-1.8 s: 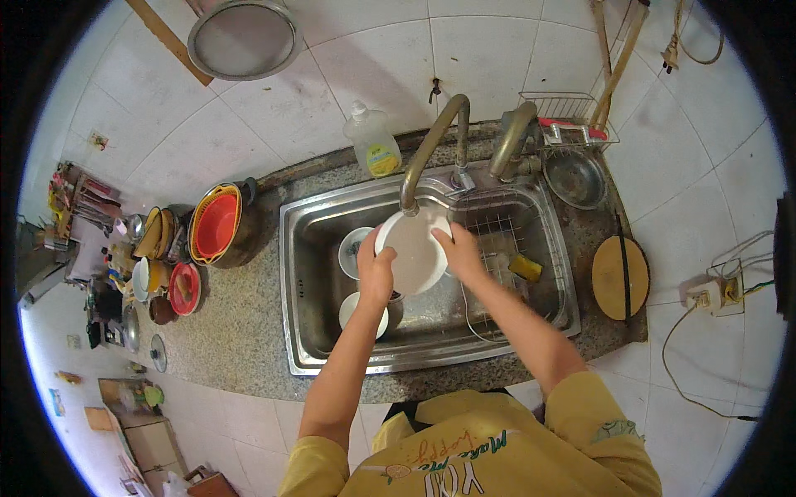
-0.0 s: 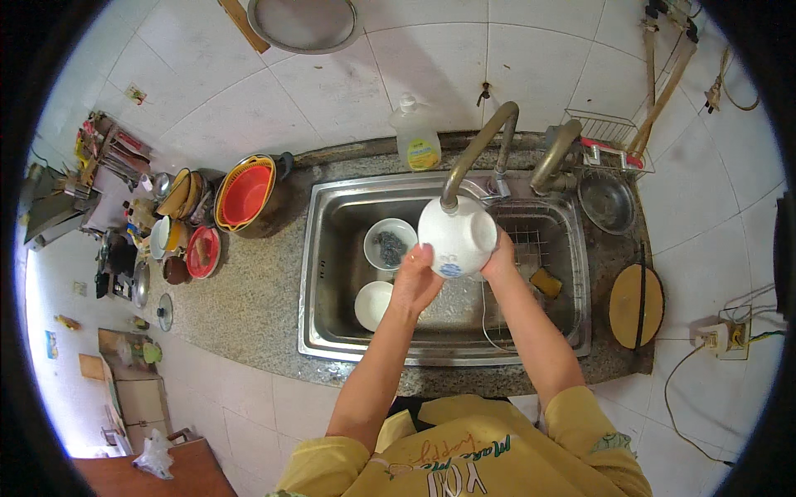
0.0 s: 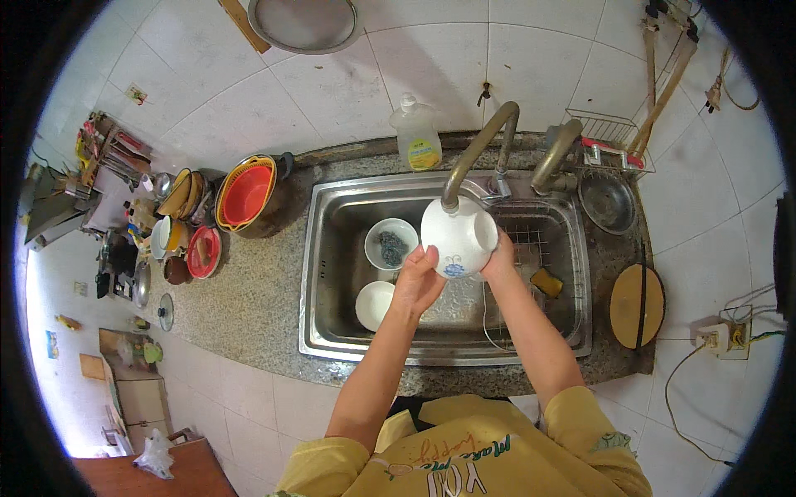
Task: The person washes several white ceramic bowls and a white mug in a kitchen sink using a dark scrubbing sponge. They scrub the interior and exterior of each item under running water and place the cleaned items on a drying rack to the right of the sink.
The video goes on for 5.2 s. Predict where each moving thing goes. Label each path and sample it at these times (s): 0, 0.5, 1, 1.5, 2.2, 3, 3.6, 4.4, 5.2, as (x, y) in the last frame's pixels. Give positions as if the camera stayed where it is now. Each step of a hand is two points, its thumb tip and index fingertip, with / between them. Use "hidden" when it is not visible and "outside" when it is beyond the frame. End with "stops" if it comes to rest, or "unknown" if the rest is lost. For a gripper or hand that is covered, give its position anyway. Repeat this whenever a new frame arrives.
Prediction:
white ceramic bowl with blue flower: (458, 236) (440, 237) (439, 238) (445, 235) (446, 247) (446, 261) (455, 231) (430, 254) (463, 230)
left hand: (426, 247)/(439, 233) (428, 252)/(436, 244) (434, 256)/(441, 246) (423, 241)/(430, 232) (453, 290)/(456, 280) (466, 227)/(468, 221) (444, 254)/(454, 268) (460, 240)/(461, 232) (442, 235)/(439, 229)
right hand: (489, 218)/(475, 214) (475, 206)/(460, 209) (417, 224)/(428, 215) (478, 208)/(467, 205) (455, 215)/(450, 227) (465, 224)/(456, 233) (478, 224)/(474, 217) (463, 251)/(462, 235) (490, 236)/(492, 228)

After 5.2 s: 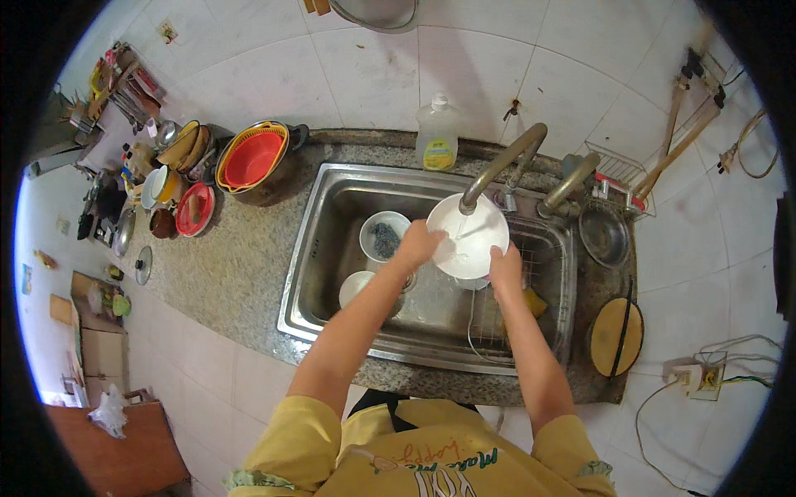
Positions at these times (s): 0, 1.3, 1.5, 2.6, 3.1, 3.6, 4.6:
white ceramic bowl with blue flower: (468, 236) (485, 232) (478, 233) (265, 240) (129, 203) (143, 186) (154, 178)
white ceramic bowl with blue flower: (363, 294) (363, 294) (363, 294) (363, 294) (391, 301) (384, 246) (409, 225)
left hand: (447, 237)/(444, 231) (477, 251)/(466, 231) (471, 258)/(448, 226) (254, 257)/(270, 253) (137, 227)/(144, 222) (152, 200)/(153, 200) (142, 197)/(139, 194)
right hand: (493, 247)/(495, 239) (481, 251)/(477, 246) (475, 249)/(468, 248) (405, 304)/(407, 306) (426, 315)/(429, 310) (464, 286)/(469, 253) (483, 245)/(504, 245)

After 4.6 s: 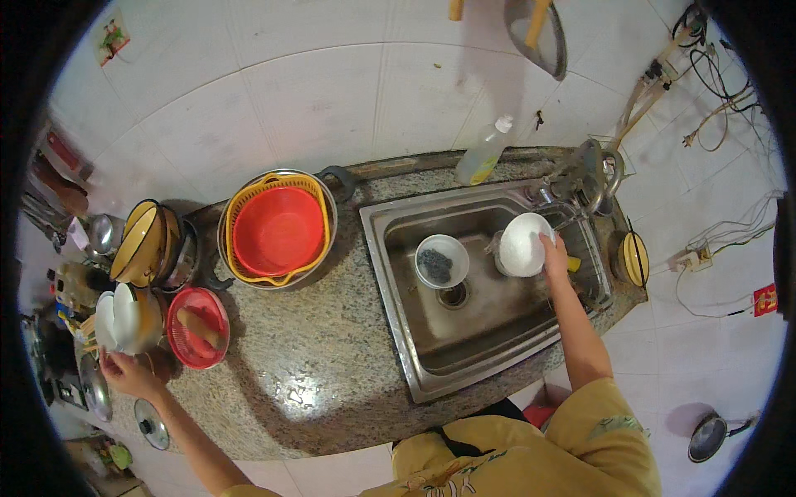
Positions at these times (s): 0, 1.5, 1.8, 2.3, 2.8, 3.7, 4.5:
white ceramic bowl with blue flower: (526, 245) (580, 255) (588, 257) (577, 257) (582, 256) (587, 260) (578, 264)
dark steel wool scrubber: (434, 265) (555, 261) (550, 245) (549, 244) (552, 247) (530, 274) (528, 256)
left hand: (114, 350)/(106, 347) (542, 259)/(535, 257) (536, 255)/(529, 232) (540, 250)/(532, 233) (544, 242)/(533, 235) (513, 250)/(509, 243) (518, 253)/(514, 240)
right hand: (542, 237)/(546, 230) (549, 228)/(529, 226) (556, 230)/(537, 228) (551, 231)/(530, 229) (552, 231)/(532, 229) (547, 238)/(530, 233) (539, 242)/(524, 235)

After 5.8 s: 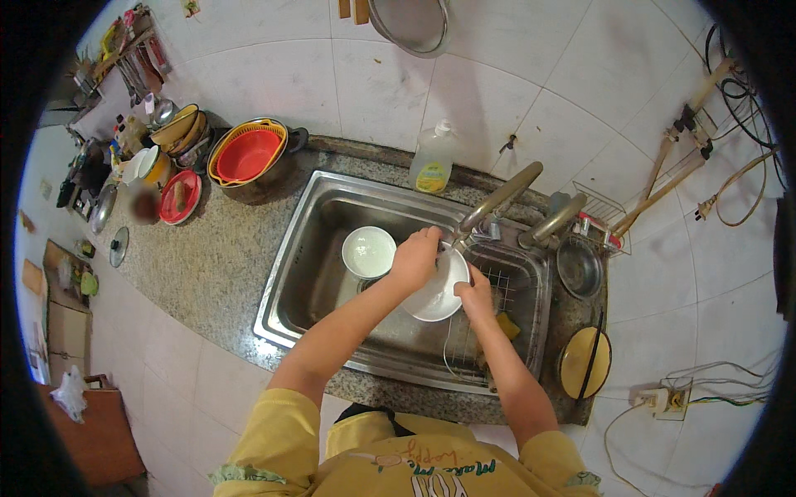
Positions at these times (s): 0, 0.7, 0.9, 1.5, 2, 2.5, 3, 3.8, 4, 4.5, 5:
white ceramic bowl with blue flower: (434, 283) (443, 272) (444, 269) (448, 273) (452, 270) (449, 258) (434, 258) (435, 264) (440, 256) (435, 257) (433, 260)
dark steel wool scrubber: (437, 250) (434, 291) (439, 291) (433, 272) (440, 273) (448, 274) (407, 260) (420, 267) (434, 275) (427, 276) (419, 277)
left hand: (440, 254)/(442, 242) (431, 277)/(426, 280) (435, 279)/(433, 280) (436, 263)/(435, 243) (440, 261)/(448, 241) (442, 269)/(441, 273) (411, 261)/(423, 234) (424, 262)/(417, 247) (434, 267)/(432, 271) (417, 259)/(434, 237) (420, 264)/(416, 252)
right hand: (456, 286)/(455, 266) (466, 286)/(473, 259) (466, 287)/(474, 256) (468, 282)/(471, 247) (465, 279)/(466, 247) (474, 271)/(477, 240) (446, 273)/(455, 254) (461, 280)/(469, 260) (459, 275)/(462, 266) (451, 279)/(455, 264) (459, 278)/(466, 260)

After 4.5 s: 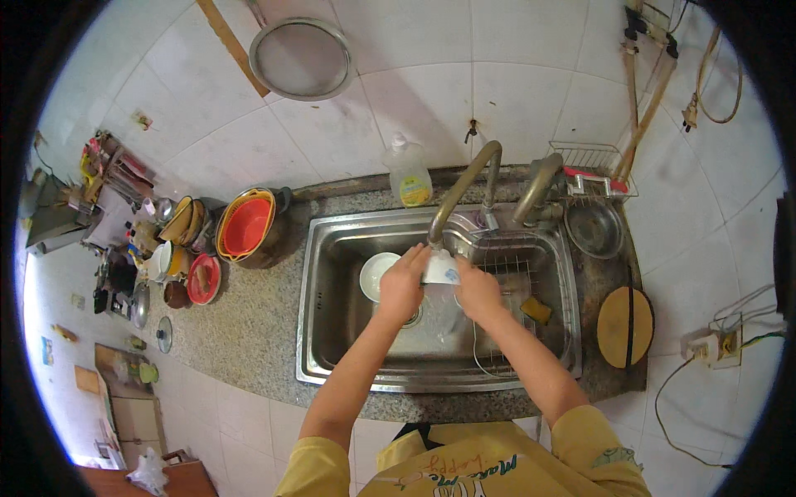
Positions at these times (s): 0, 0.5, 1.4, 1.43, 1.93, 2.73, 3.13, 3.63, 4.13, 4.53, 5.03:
white ceramic bowl with blue flower: (438, 267) (439, 270) (435, 273) (435, 273) (439, 255) (457, 285) (462, 270) (454, 285) (449, 269) (448, 296) (448, 273)
dark steel wool scrubber: (439, 287) (431, 290) (438, 289) (438, 289) (443, 289) (433, 267) (422, 284) (434, 270) (444, 310) (431, 299) (412, 286)
left hand: (419, 276)/(427, 250) (427, 278)/(422, 268) (409, 279)/(401, 262) (410, 281)/(401, 265) (452, 298)/(428, 266) (441, 267)/(440, 243) (412, 264)/(428, 255) (435, 259)/(437, 242) (427, 284)/(448, 279) (436, 257)/(437, 244) (414, 283)/(407, 269)
right hand: (461, 283)/(462, 267) (468, 281)/(471, 261) (479, 270)/(467, 267) (478, 268)/(467, 264) (455, 263)/(450, 255) (475, 261)/(475, 278) (509, 250)/(493, 249) (472, 258)/(465, 274) (490, 253)/(475, 253) (461, 264)/(452, 271) (479, 269)/(468, 267)

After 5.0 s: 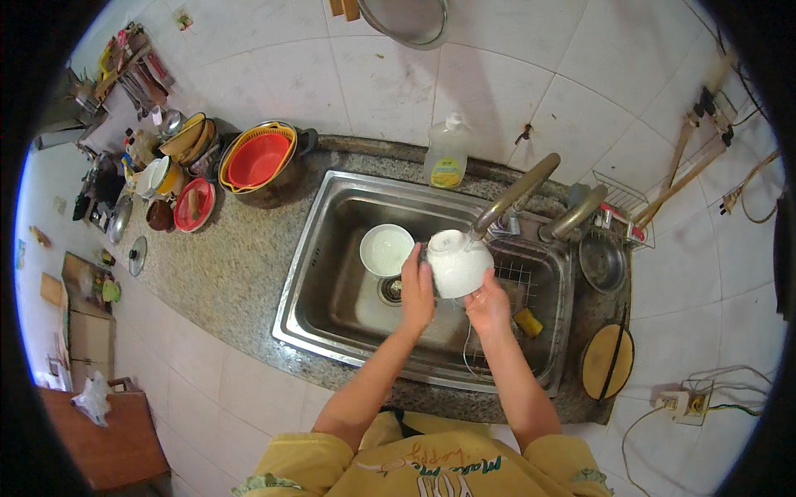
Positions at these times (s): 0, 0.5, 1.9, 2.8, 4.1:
white ceramic bowl with blue flower: (459, 263) (481, 271) (479, 276) (461, 253) (460, 259)
dark steel wool scrubber: (425, 267) (457, 263) (389, 250) stops
left hand: (426, 265)/(420, 248) (457, 284)/(460, 258) (475, 245)/(471, 241) (436, 269)/(445, 264) (448, 274)/(453, 272)
right hand: (490, 268)/(479, 263) (516, 256)/(499, 254) (496, 250)/(493, 265) (473, 259)/(459, 252) (459, 250)/(470, 238)

